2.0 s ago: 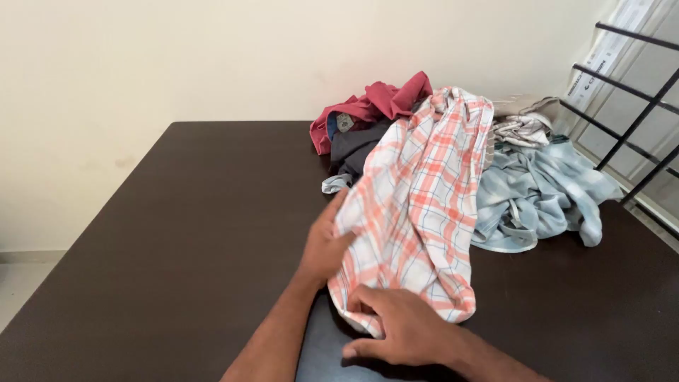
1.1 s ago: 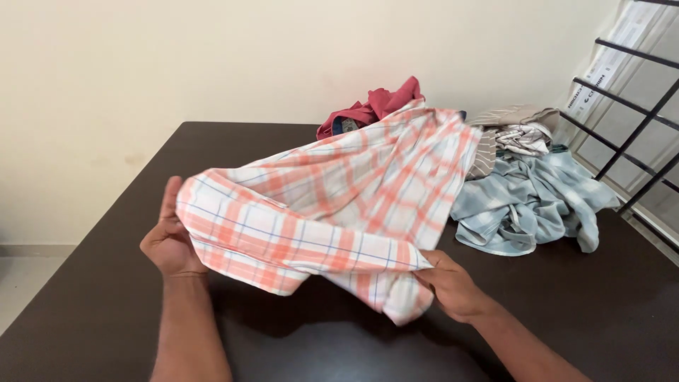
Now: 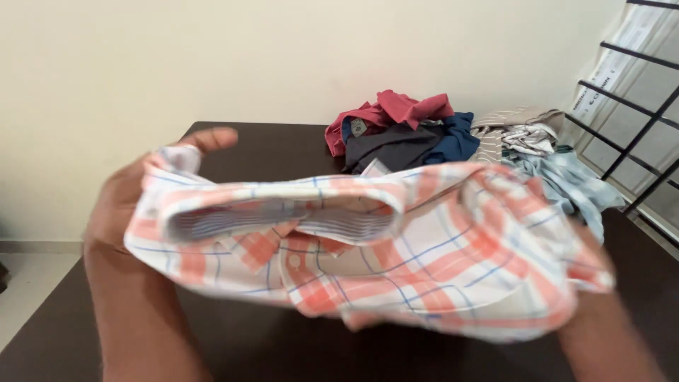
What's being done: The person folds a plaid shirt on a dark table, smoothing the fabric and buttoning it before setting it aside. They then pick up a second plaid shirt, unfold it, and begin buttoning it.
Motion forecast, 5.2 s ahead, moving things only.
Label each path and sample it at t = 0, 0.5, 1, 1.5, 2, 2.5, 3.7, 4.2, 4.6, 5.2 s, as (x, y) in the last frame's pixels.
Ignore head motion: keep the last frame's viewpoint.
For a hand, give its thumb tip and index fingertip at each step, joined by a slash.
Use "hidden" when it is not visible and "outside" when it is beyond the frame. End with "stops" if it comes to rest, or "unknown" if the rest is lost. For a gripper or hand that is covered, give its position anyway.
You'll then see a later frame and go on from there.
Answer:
orange and white plaid shirt: (366, 249) (382, 253) (396, 250) (397, 253) (390, 244) (380, 228) (384, 168) (388, 176) (390, 225) (392, 280)
left hand: (147, 158)/(230, 139) (285, 160)/(286, 159) (370, 215)/(361, 199) (368, 327)/(380, 311) (366, 238)/(371, 213) (337, 265)/(341, 232) (365, 179)/(364, 163) (346, 192)/(359, 168) (335, 278)/(342, 270) (324, 233)/(307, 206)
right hand: (516, 178)/(477, 187) (498, 131)/(485, 141) (430, 165)/(437, 153) (433, 331)/(419, 305) (441, 220)/(442, 204) (432, 263)/(404, 236) (431, 168)/(426, 163) (426, 207)/(424, 207) (450, 273)/(446, 281) (489, 238)/(494, 240)

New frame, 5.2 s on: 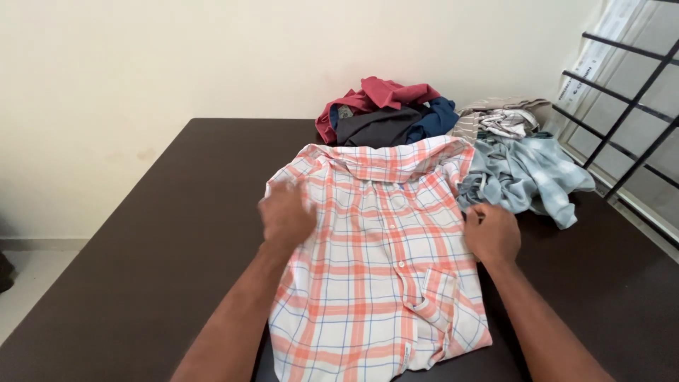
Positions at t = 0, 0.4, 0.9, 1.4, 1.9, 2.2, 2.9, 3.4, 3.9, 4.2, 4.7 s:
orange and white plaid shirt: (379, 249) (372, 249) (347, 239) (345, 233) (353, 217) (352, 215) (372, 242) (371, 238) (370, 222) (372, 221) (375, 230)
left hand: (315, 207)/(300, 184) (278, 211)/(273, 205) (304, 208)/(302, 195) (424, 293)/(415, 273) (331, 206)/(345, 206) (332, 203)/(347, 200) (341, 231)/(331, 207) (344, 192)/(335, 190) (356, 170)/(348, 150) (354, 166)/(345, 157) (365, 220)/(366, 211)
right hand: (468, 210)/(473, 212) (445, 209)/(445, 211) (506, 208)/(518, 198) (453, 231)/(465, 225) (405, 254)/(407, 221) (409, 238)/(407, 230) (434, 228)/(434, 224) (405, 193)/(413, 191) (403, 178)/(416, 161) (407, 173)/(419, 166) (404, 238)/(425, 251)

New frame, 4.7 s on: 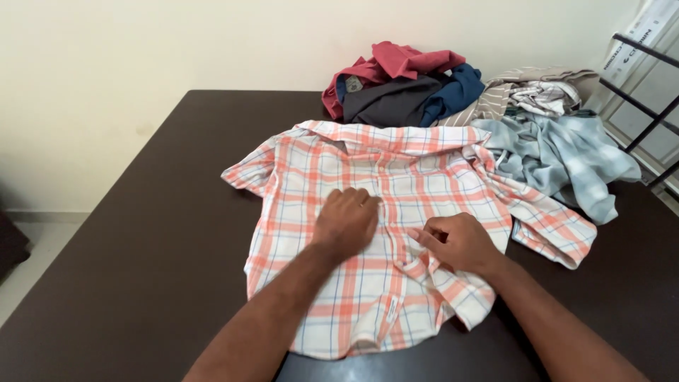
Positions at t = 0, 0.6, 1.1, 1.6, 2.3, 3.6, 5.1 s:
orange and white plaid shirt: (382, 223) (380, 237) stops
left hand: (372, 212)/(372, 202) (387, 286)/(382, 273) (400, 286)/(395, 263) (391, 273)/(386, 266) (389, 268)/(389, 261) (386, 254)/(377, 254) (391, 236)/(392, 234)
right hand: (414, 232)/(437, 247) (402, 263)/(406, 267) (406, 263)/(408, 271) (404, 261)/(402, 260) (403, 265)/(401, 266) (409, 255)/(427, 266) (408, 231)/(401, 237)

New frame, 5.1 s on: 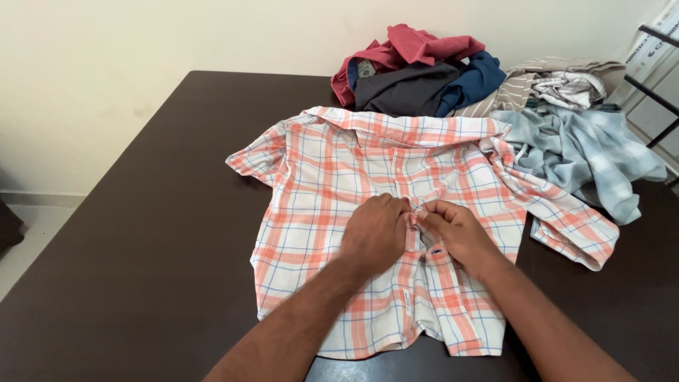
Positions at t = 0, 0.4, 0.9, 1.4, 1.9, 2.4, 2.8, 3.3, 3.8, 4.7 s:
left hand: (405, 216)/(405, 215) (417, 230)/(409, 218) (412, 226)/(409, 221) (414, 224)/(412, 223) (416, 221)/(412, 219) (397, 231)/(384, 233) (399, 227)/(384, 235) (404, 215)/(399, 199) (399, 213)/(398, 211) (398, 217)/(395, 214)
right hand: (422, 213)/(414, 219) (418, 218)/(413, 220) (420, 216)/(417, 225) (417, 210)/(416, 225) (420, 210)/(421, 225) (422, 225)/(438, 242) (404, 222)/(420, 214) (411, 208)/(410, 210) (413, 209)/(412, 213) (406, 218)/(406, 202)

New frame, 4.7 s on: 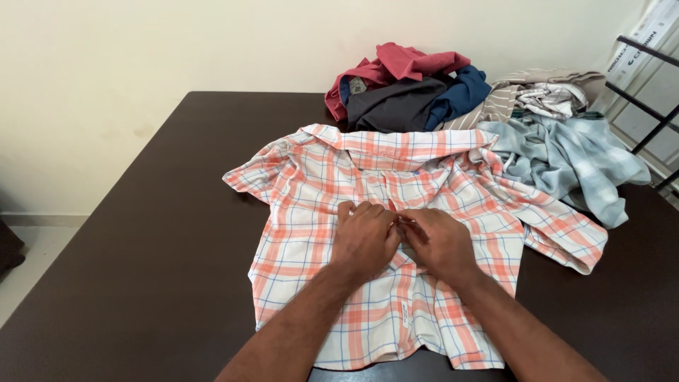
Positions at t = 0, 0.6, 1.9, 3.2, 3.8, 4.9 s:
left hand: (393, 230)/(391, 227) (396, 227)/(395, 222) (399, 234)/(394, 224) (400, 233)/(398, 225) (403, 230)/(402, 218) (388, 233)/(369, 243)
right hand: (401, 230)/(401, 214) (409, 220)/(424, 206) (408, 226)/(412, 223) (408, 226)/(405, 221) (415, 219)/(412, 218) (422, 255)/(426, 258)

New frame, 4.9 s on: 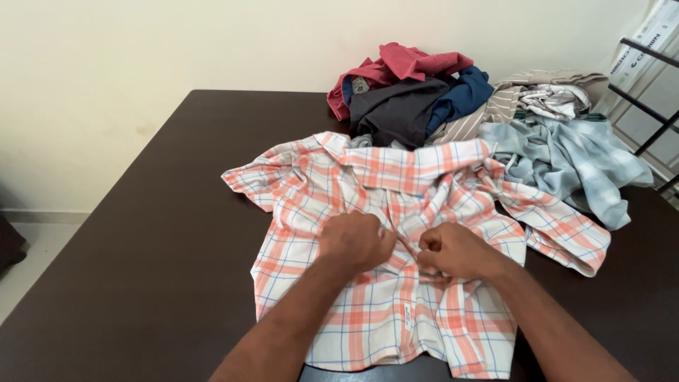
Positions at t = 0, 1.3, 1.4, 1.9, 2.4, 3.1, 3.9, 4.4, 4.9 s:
left hand: (388, 231)/(369, 241) (398, 218)/(394, 210) (399, 222)/(390, 212) (400, 221)/(395, 222) (399, 218)/(389, 218) (401, 225)/(398, 218) (394, 225)/(393, 222) (396, 224)/(396, 217) (384, 214)/(383, 206)
right hand: (422, 253)/(426, 256) (402, 219)/(403, 217) (404, 216)/(404, 216) (405, 217)/(403, 215) (402, 215)/(412, 210) (409, 218)/(405, 222) (405, 221)/(403, 218) (409, 215)/(407, 219) (416, 213)/(410, 211)

